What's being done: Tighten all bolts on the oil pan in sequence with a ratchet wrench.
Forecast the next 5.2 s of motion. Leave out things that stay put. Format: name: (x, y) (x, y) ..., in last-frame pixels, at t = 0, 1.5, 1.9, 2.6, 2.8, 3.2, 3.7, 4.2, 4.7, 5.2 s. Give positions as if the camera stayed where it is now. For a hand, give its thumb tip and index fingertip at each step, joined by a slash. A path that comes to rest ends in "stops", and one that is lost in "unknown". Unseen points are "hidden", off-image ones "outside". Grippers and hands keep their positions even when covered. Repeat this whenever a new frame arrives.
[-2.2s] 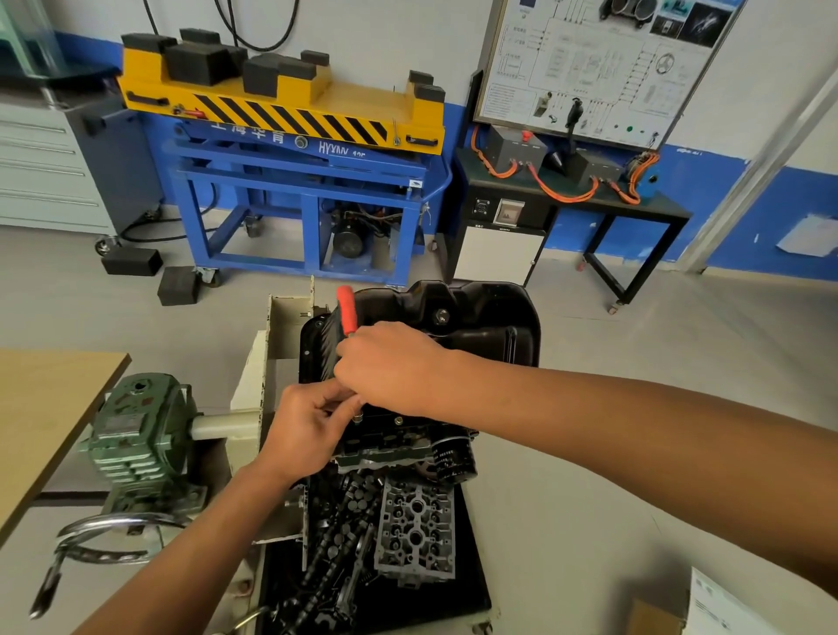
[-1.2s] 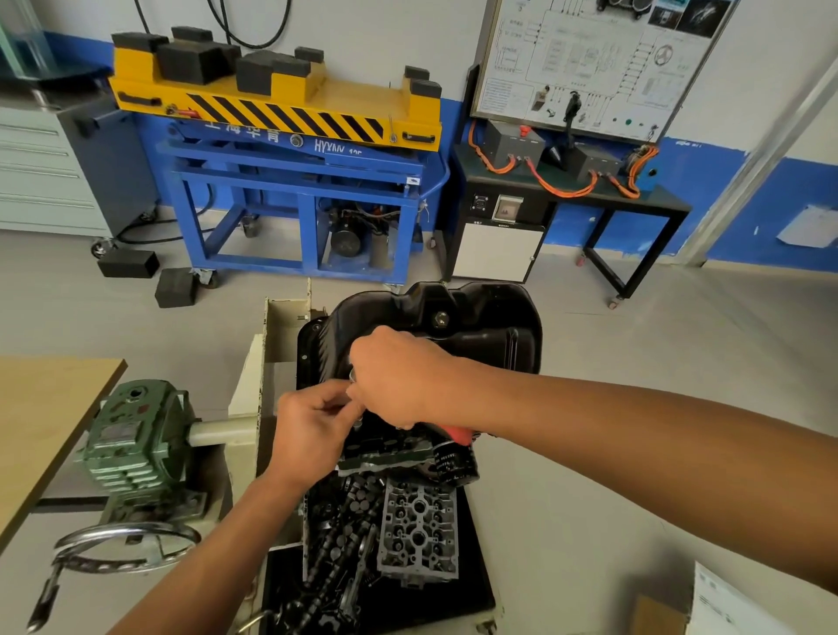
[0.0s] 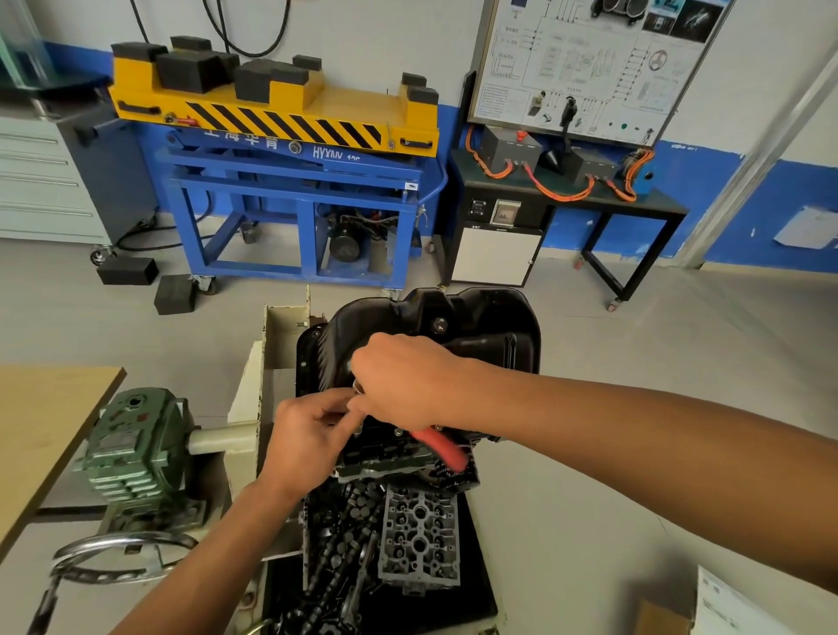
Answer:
red-handled ratchet wrench: (429, 439) (357, 338) (310, 349) (424, 445) (454, 428) (441, 346) (357, 334) (319, 344) (410, 330) (354, 389)
left hand: (368, 405)/(370, 396) (358, 406)/(354, 423) (356, 409)/(367, 401) (369, 398)/(357, 421) (374, 398)/(360, 422) (369, 402)/(365, 412) (365, 403)/(358, 427) (363, 409)/(364, 423) (363, 408)/(368, 414) (367, 398)/(356, 428)
right hand: (349, 398)/(377, 390) (357, 389)/(347, 394) (353, 395)/(326, 391) (360, 394)/(388, 402) (379, 391)/(392, 395) (384, 389)/(376, 384) (372, 386)/(365, 393) (347, 404)/(332, 405) (368, 385)/(366, 395) (352, 401)/(379, 396)

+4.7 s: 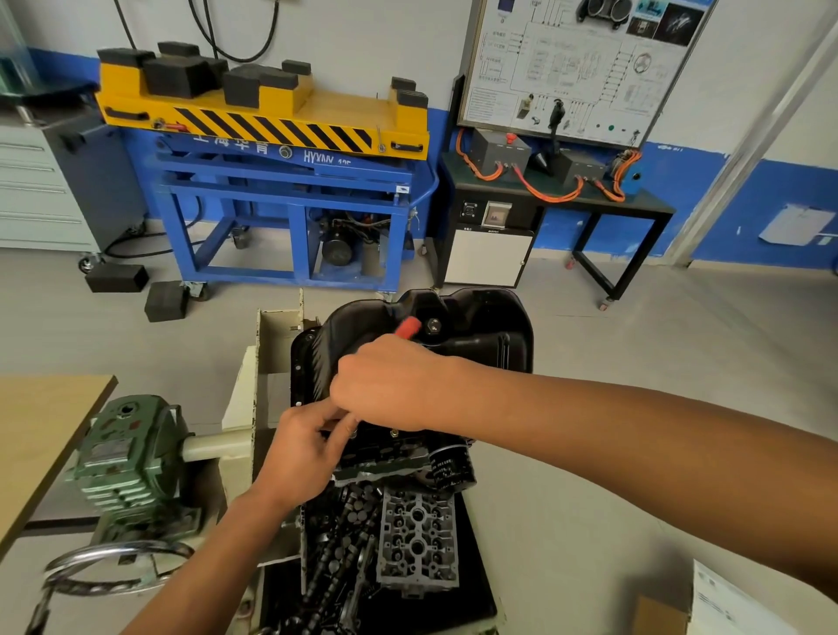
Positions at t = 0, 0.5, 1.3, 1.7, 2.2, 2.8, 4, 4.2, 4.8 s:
red-handled ratchet wrench: (405, 331) (349, 391) (319, 347) (381, 315) (416, 331) (416, 319) (300, 337) (261, 352) (375, 451)
left hand: (358, 410)/(364, 415) (363, 399)/(352, 430) (365, 414)/(354, 437) (363, 410)/(366, 417) (359, 410)/(360, 423) (356, 392)/(352, 410) (323, 408)/(326, 424) (319, 415)/(334, 416) (321, 412)/(317, 430)
right hand: (363, 386)/(362, 396) (348, 402)/(375, 396) (341, 406)/(330, 405) (342, 409)/(349, 377) (352, 405)/(357, 377) (336, 388)/(350, 356) (306, 396)/(299, 391) (296, 411)/(284, 409) (299, 409)/(331, 402)

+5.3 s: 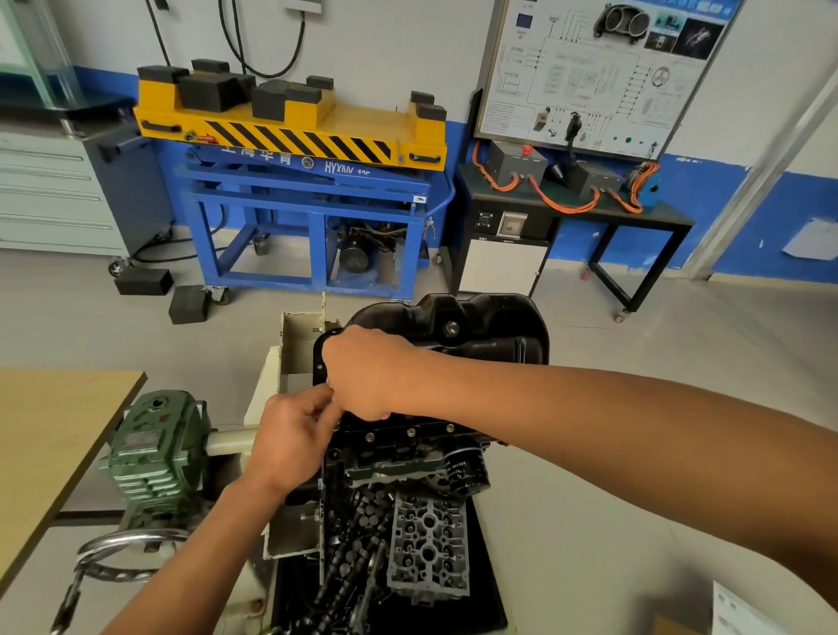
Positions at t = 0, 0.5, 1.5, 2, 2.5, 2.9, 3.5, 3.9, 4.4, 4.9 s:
red-handled ratchet wrench: (349, 390) (305, 337) (385, 433) (327, 327) (302, 335) (353, 319) (341, 374) (392, 429) (424, 329) (302, 338)
left hand: (345, 395)/(338, 417) (343, 399)/(332, 426) (335, 399)/(328, 421) (341, 399)/(332, 421) (341, 395)/(341, 411) (344, 400)/(345, 407) (349, 395)/(347, 386) (346, 397)/(347, 388) (352, 397)/(355, 393) (338, 405)/(346, 408)
right hand: (353, 385)/(352, 384) (329, 386)/(327, 390) (322, 387)/(349, 387) (341, 377)/(341, 386) (332, 383)/(323, 388) (346, 386)/(336, 382) (336, 385)/(361, 372) (323, 380)/(360, 378) (363, 370)/(359, 365) (325, 387)/(323, 394)

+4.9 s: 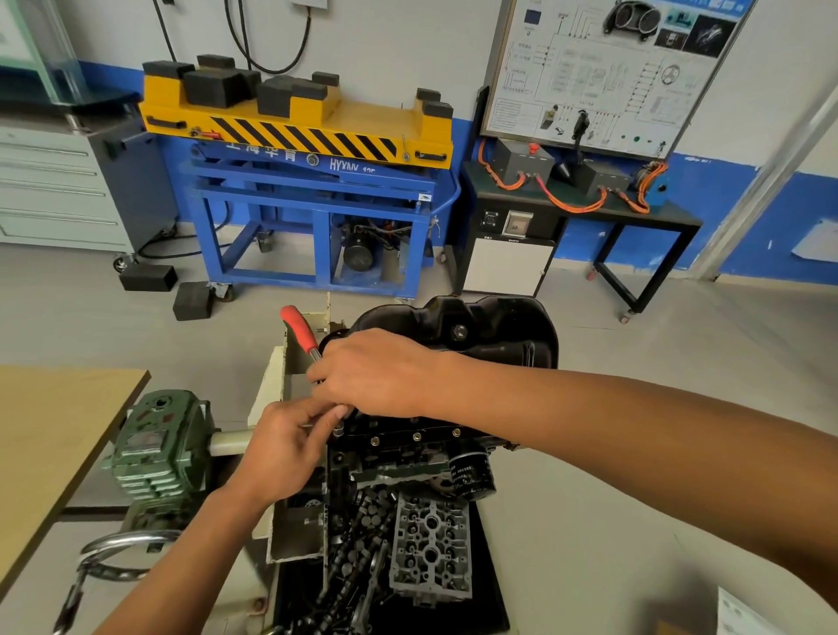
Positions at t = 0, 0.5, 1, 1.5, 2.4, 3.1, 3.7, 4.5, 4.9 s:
red-handled ratchet wrench: (308, 342) (425, 346) (376, 453) (374, 448) (339, 332) (372, 323) (404, 444) (356, 329) (311, 340)
left hand: (343, 410)/(351, 414) (348, 405)/(351, 410) (340, 410)/(334, 431) (355, 398)/(327, 432) (345, 406)/(338, 428) (345, 410)/(349, 416) (340, 407)/(335, 428) (350, 404)/(344, 421) (348, 407)/(345, 417)
right hand: (330, 392)/(328, 399) (354, 382)/(348, 387) (317, 401)/(358, 396) (331, 400)/(360, 396) (344, 381)/(336, 387) (355, 384)/(349, 390) (336, 398)/(358, 398) (356, 382)/(344, 387) (336, 398)/(328, 394)

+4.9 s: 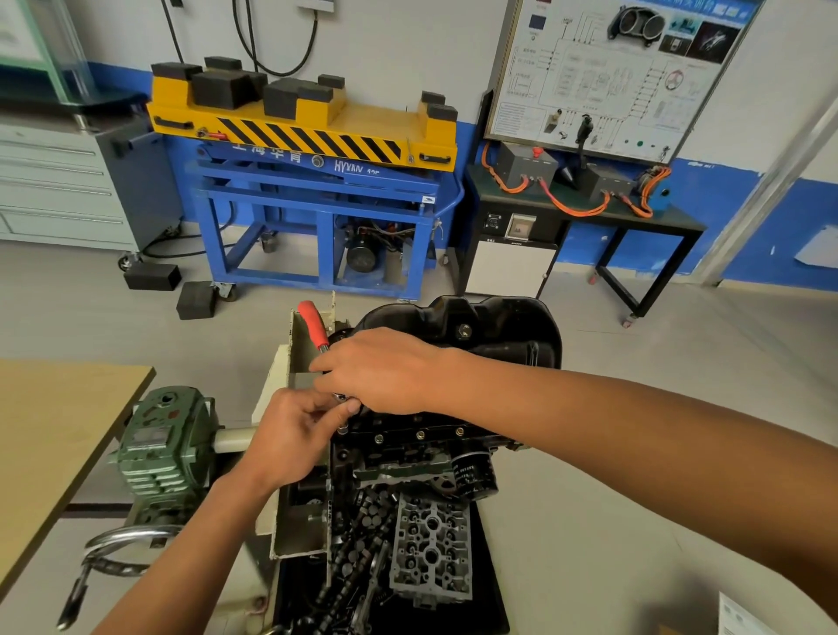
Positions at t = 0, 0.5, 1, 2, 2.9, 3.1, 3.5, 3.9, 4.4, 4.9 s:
red-handled ratchet wrench: (318, 336) (383, 322) (395, 445) hidden (308, 341) (321, 336) (337, 376) (394, 443) (360, 455) (338, 409)
left hand: (354, 404)/(351, 414) (354, 404)/(365, 407) (344, 405)/(345, 416) (350, 401)/(352, 416) (351, 401)/(360, 401) (351, 400)/(355, 405) (348, 395)/(351, 402) (351, 399)/(355, 387) (346, 403)/(350, 405) (354, 406)/(355, 401)
right hand: (343, 394)/(334, 390) (359, 376)/(358, 388) (344, 391)/(361, 402) (355, 390)/(349, 387) (352, 393)/(315, 386) (351, 393)/(316, 382) (349, 381)/(356, 375) (336, 381)/(363, 392) (332, 387)/(341, 408) (367, 390)/(359, 388)

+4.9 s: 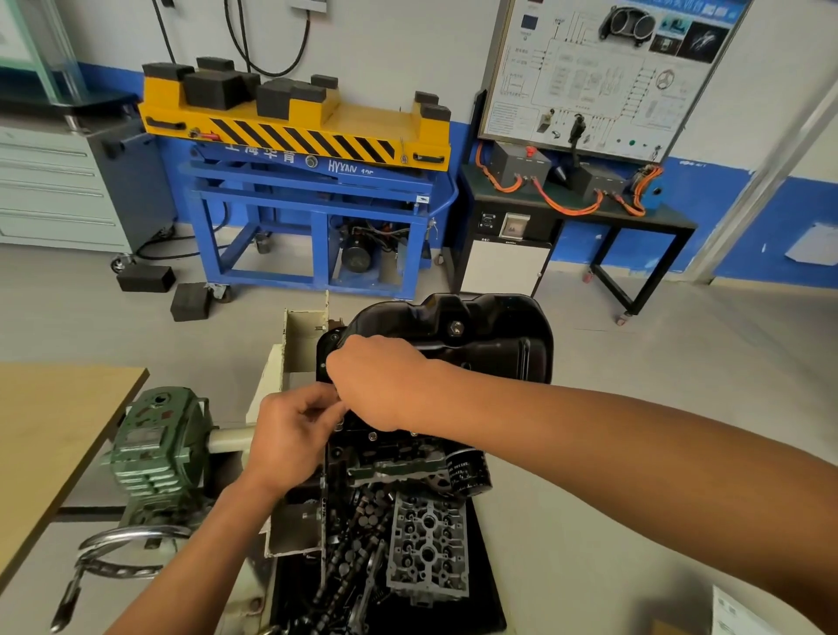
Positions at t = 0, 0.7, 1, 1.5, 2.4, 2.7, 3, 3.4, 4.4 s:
red-handled ratchet wrench: (331, 406) (301, 342) (349, 331) (413, 435) (396, 422) (362, 327) (295, 342) (305, 338) (354, 445)
left hand: (347, 403)/(348, 398) (342, 414)/(351, 405) (347, 412)/(356, 401) (353, 404)/(360, 417) (344, 397)/(342, 415) (348, 397)/(338, 422) (344, 401)/(343, 412) (348, 401)/(340, 422) (338, 399)/(346, 411)
right hand: (359, 387)/(351, 384) (327, 395)/(319, 399) (349, 381)/(349, 388) (338, 403)/(368, 398) (331, 388)/(353, 389) (357, 375)/(346, 382) (324, 400)/(324, 401) (340, 394)/(329, 399) (319, 382)/(326, 394)

